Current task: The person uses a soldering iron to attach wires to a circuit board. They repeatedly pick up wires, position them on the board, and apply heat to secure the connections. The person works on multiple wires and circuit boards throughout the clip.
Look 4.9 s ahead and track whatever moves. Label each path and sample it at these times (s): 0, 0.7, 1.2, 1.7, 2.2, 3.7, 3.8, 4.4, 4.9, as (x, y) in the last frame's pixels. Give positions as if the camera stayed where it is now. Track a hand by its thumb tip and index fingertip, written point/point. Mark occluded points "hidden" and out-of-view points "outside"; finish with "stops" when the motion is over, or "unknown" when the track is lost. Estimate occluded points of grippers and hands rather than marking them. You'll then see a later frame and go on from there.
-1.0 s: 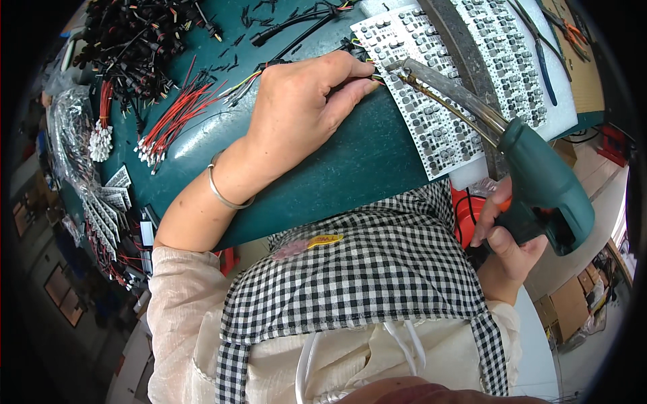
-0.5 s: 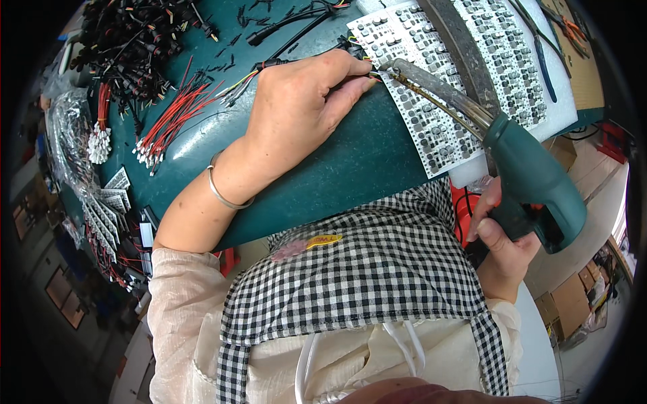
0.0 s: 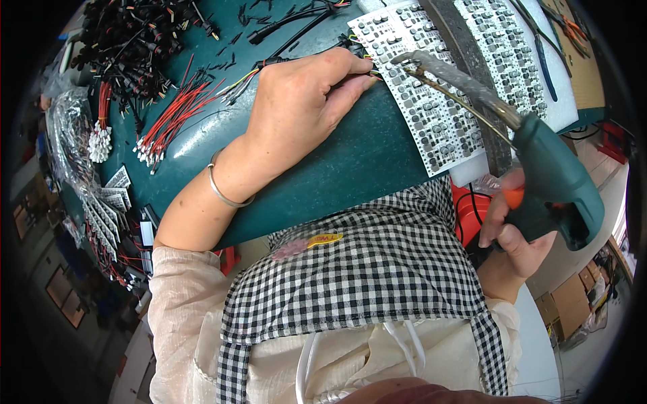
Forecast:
green soldering gun: (541, 158) (557, 153) (550, 158) (541, 164) (529, 167) (539, 176) (533, 180) (514, 177) (509, 178)
right hand: (507, 225)/(517, 165) (524, 226)/(525, 158) (519, 223)/(528, 157) (510, 236)/(523, 165) (496, 236)/(511, 171) (502, 237)/(515, 180) (495, 238)/(509, 184) (470, 234)/(494, 187) (463, 232)/(484, 203)

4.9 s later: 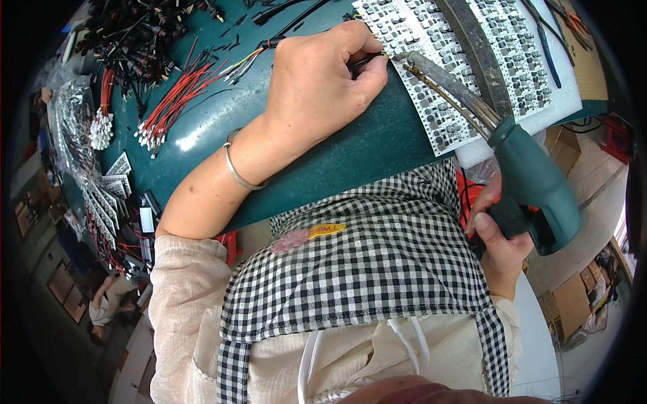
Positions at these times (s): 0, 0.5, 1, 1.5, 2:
green soldering gun: (516, 162) (558, 157) (551, 163) (546, 164) (540, 169)
left hand: (379, 58)/(378, 50) (381, 61)/(379, 49) (369, 63)/(377, 49) (358, 65)/(387, 57) (360, 66)/(388, 60)
right hand: (471, 216)/(491, 187) (511, 222)/(522, 163) (510, 221)/(523, 162) (507, 222)/(522, 163) (498, 227)/(515, 169)

